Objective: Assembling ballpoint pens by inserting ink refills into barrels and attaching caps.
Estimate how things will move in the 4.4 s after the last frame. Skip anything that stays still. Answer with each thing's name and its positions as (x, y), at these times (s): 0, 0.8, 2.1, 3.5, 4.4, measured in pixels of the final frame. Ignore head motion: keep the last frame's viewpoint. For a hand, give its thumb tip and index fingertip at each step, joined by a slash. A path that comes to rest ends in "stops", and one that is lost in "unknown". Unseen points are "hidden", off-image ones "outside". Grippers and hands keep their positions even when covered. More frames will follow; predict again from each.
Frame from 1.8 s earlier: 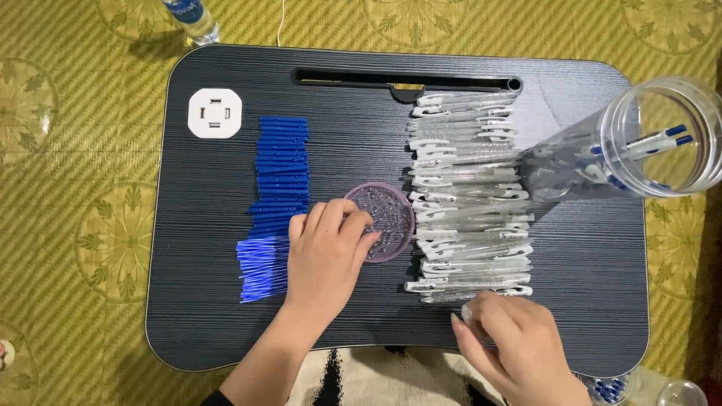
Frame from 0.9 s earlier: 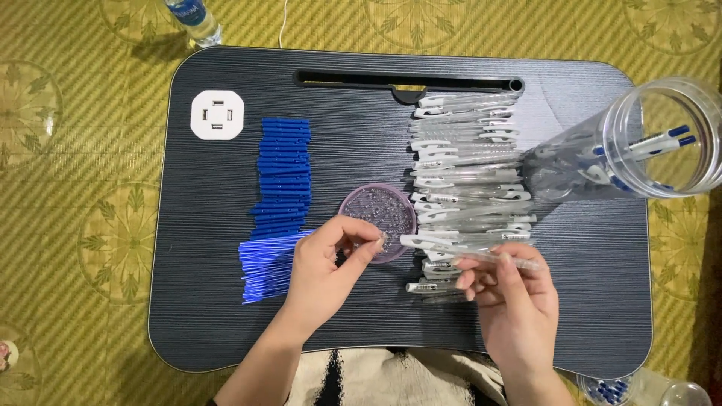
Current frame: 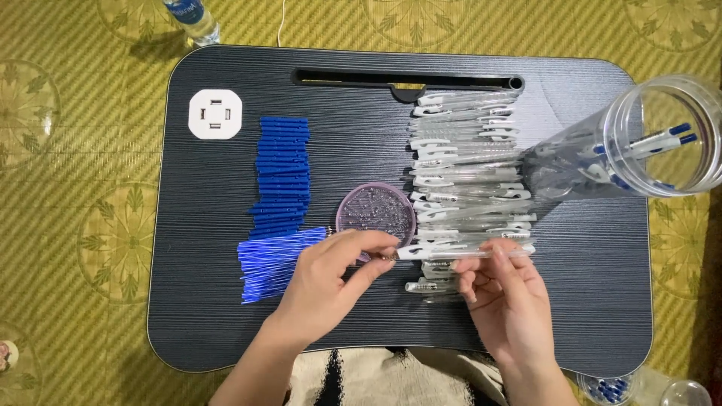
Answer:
clear pen barrel with white clip: (465, 253) (462, 250) (420, 293) (420, 282) (438, 277)
thin blue ink refill: hidden hidden hidden (345, 289) (446, 276)
left hand: (388, 265)/(394, 244) (383, 263)/(388, 253) (364, 320)/(355, 292) (345, 326)/(326, 281) (259, 229)/(249, 215)
right hand: (500, 250)/(487, 248) (496, 250)/(486, 245) (465, 277)/(446, 279) (458, 272)/(441, 272) (479, 267)/(459, 264)

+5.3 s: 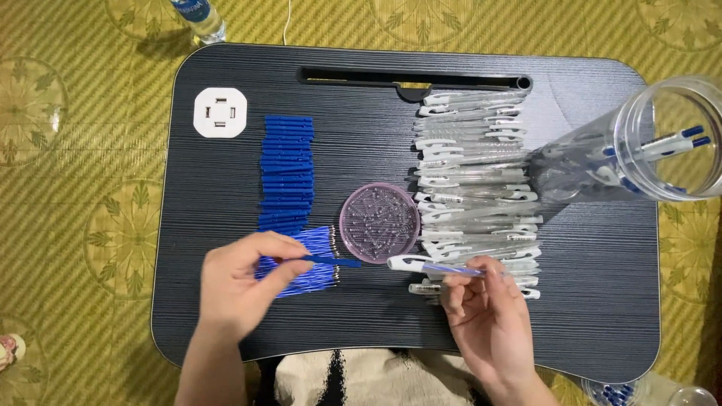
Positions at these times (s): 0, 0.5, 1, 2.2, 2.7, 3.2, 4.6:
clear pen barrel with white clip: (446, 268) (448, 273) (420, 291) hidden hidden hidden hidden
clear pen barrel with white clip: hidden hidden hidden (485, 294) (485, 294) (477, 298) (502, 278)
thin blue ink refill: (449, 268) (447, 273) (427, 290) hidden hidden hidden hidden
dark blue pen plunger cap: (329, 261) (353, 264) (361, 293) hidden hidden hidden hidden
small metal spring: hidden hidden hidden hidden hidden (374, 264) (407, 279)
left hand: (308, 270)/(299, 255) (328, 274)/(321, 260) (345, 305)/(345, 300) (356, 299)/(361, 293) (355, 291)/(361, 290) (372, 273)/(369, 264) (394, 292)/(400, 278)
right hand: (491, 270)/(475, 265) (486, 274)/(471, 269) (470, 279)/(459, 285) unknown

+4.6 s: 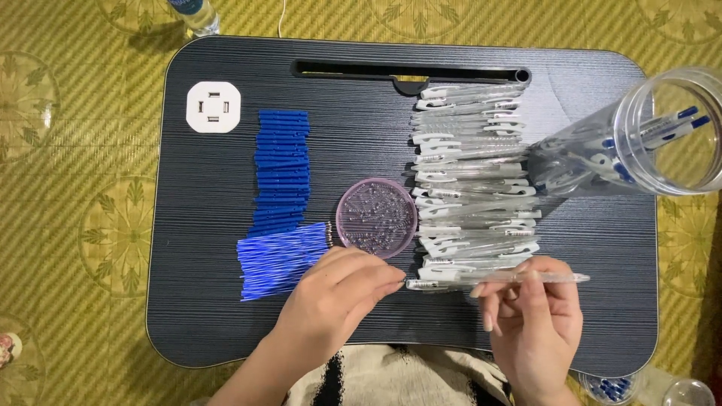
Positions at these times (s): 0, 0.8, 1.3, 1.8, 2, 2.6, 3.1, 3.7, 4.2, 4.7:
clear pen barrel with white clip: (502, 279) (471, 283) (478, 285) (469, 266) (458, 265) (443, 275) (445, 277) (450, 275) (441, 272) (433, 277)
thin blue ink refill: hidden hidden (286, 233) (287, 249) (310, 260) (325, 279) (448, 276) (454, 274) (442, 271) (434, 277)
dark blue pen plunger cap: hidden hidden hidden hidden hidden hidden (274, 233) (277, 232) (304, 265) (333, 277)
left hand: (392, 293)/(398, 279) (323, 257)/(318, 241) (242, 253)/(237, 239) (238, 267)/(235, 260) (249, 277)/(246, 271) (273, 289)/(268, 281) (259, 251)/(246, 236) (257, 246)/(250, 239) (280, 277)/(274, 265) (306, 287)/(300, 275)
right hand: (534, 276)/(523, 270) (504, 273)/(490, 260) (511, 275)/(499, 263) (493, 272)/(485, 263) (479, 274)/(475, 264) (470, 276)/(464, 271) (483, 276)/(468, 263) (487, 272)/(474, 261) (476, 274)/(466, 266) (465, 279)/(454, 271)

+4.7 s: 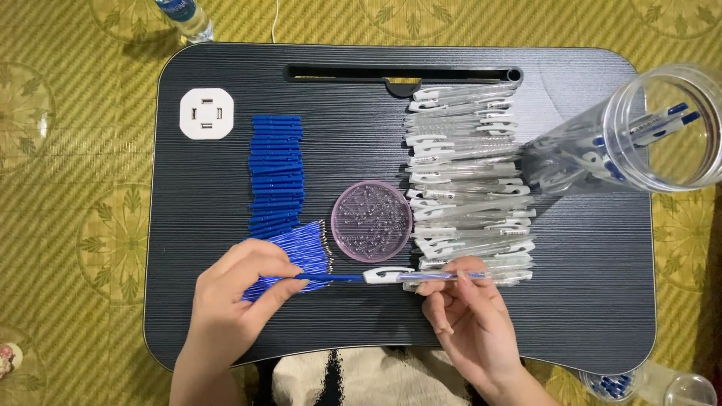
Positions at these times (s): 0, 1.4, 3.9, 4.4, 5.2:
clear pen barrel with white clip: (429, 275) (417, 299) hidden hidden hidden
thin blue ink refill: (432, 275) (419, 299) hidden hidden hidden
dark blue pen plunger cap: (329, 277) (332, 303) hidden hidden hidden
left hand: (303, 288)/(297, 276) (321, 312)/(307, 305) unknown
right hand: (462, 277)/(451, 268) (445, 294)/(444, 305) unknown

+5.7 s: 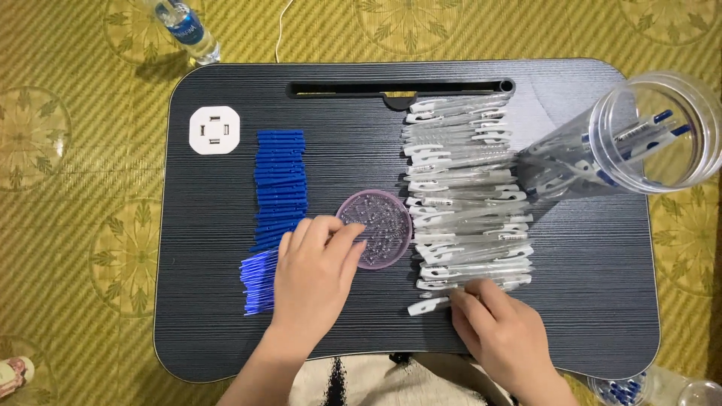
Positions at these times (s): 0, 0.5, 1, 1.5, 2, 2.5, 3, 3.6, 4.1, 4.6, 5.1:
clear pen barrel with white clip: (460, 298) (464, 312) (486, 313) (467, 288) (455, 284) (448, 301) (433, 313) (517, 318) (509, 317) stops
small metal spring: hidden hidden (376, 242) (384, 253) (404, 278) (396, 298) hidden hidden hidden hidden hidden
left hand: (361, 246)/(361, 230) (372, 236)/(369, 228) (372, 248)/(373, 240) (375, 262)/(382, 250) (391, 289)/(402, 275) (397, 309)/(392, 292) (392, 332)/(394, 308) (273, 247)/(271, 232) (256, 242)/(250, 223) (263, 240)/(256, 228) (254, 236)/(252, 228)
right hand: (459, 307)/(457, 295) (460, 314)/(460, 309) (475, 316)/(486, 299) (471, 292)/(468, 274) (456, 288)/(444, 269) (442, 308)/(430, 283) (430, 315)/(427, 298) (489, 316)/(498, 302) (482, 315)/(489, 303) stops

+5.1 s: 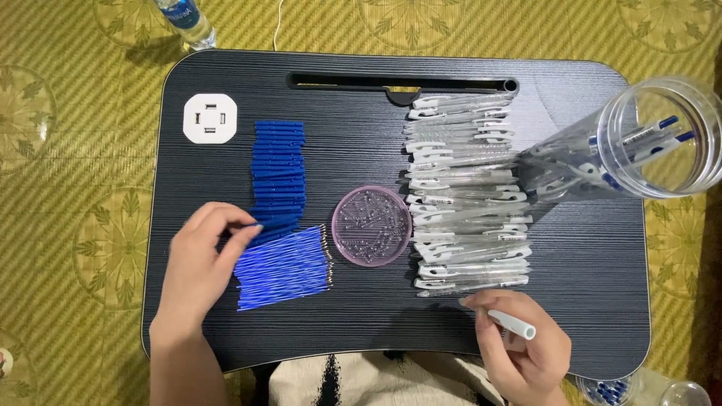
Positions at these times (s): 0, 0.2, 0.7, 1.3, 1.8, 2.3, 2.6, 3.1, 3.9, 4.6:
clear pen barrel with white clip: (500, 317) (499, 316) (442, 295) (450, 296) (450, 297) (447, 298) (445, 295) (438, 293) (421, 313) (398, 329)
thin blue ink refill: hidden hidden hidden hidden (285, 238) (285, 240) (294, 248) (345, 287) (422, 315) (402, 333)
dark blue pen plunger cap: (276, 222) (243, 221) (379, 291) (252, 283) (229, 279) (209, 275) (198, 273) (234, 287) (308, 315) (364, 308)
left hand: (252, 233)/(249, 225) (232, 239)/(215, 228) (349, 291)/(349, 274) (238, 244)/(233, 239) (241, 257)/(232, 248) (238, 261)/(237, 261) (243, 262)/(238, 262) (288, 288)/(283, 290) (299, 287)/(296, 273) (350, 304)/(355, 286)
right hand: (479, 317)/(489, 312) (476, 318)/(485, 310) (443, 304)/(441, 280) (447, 307)/(447, 282) (443, 309)/(442, 285) (441, 311)/(438, 286) (439, 306)/(437, 282) (432, 302)/(431, 279) (414, 325)/(413, 307) (397, 346)/(392, 325)

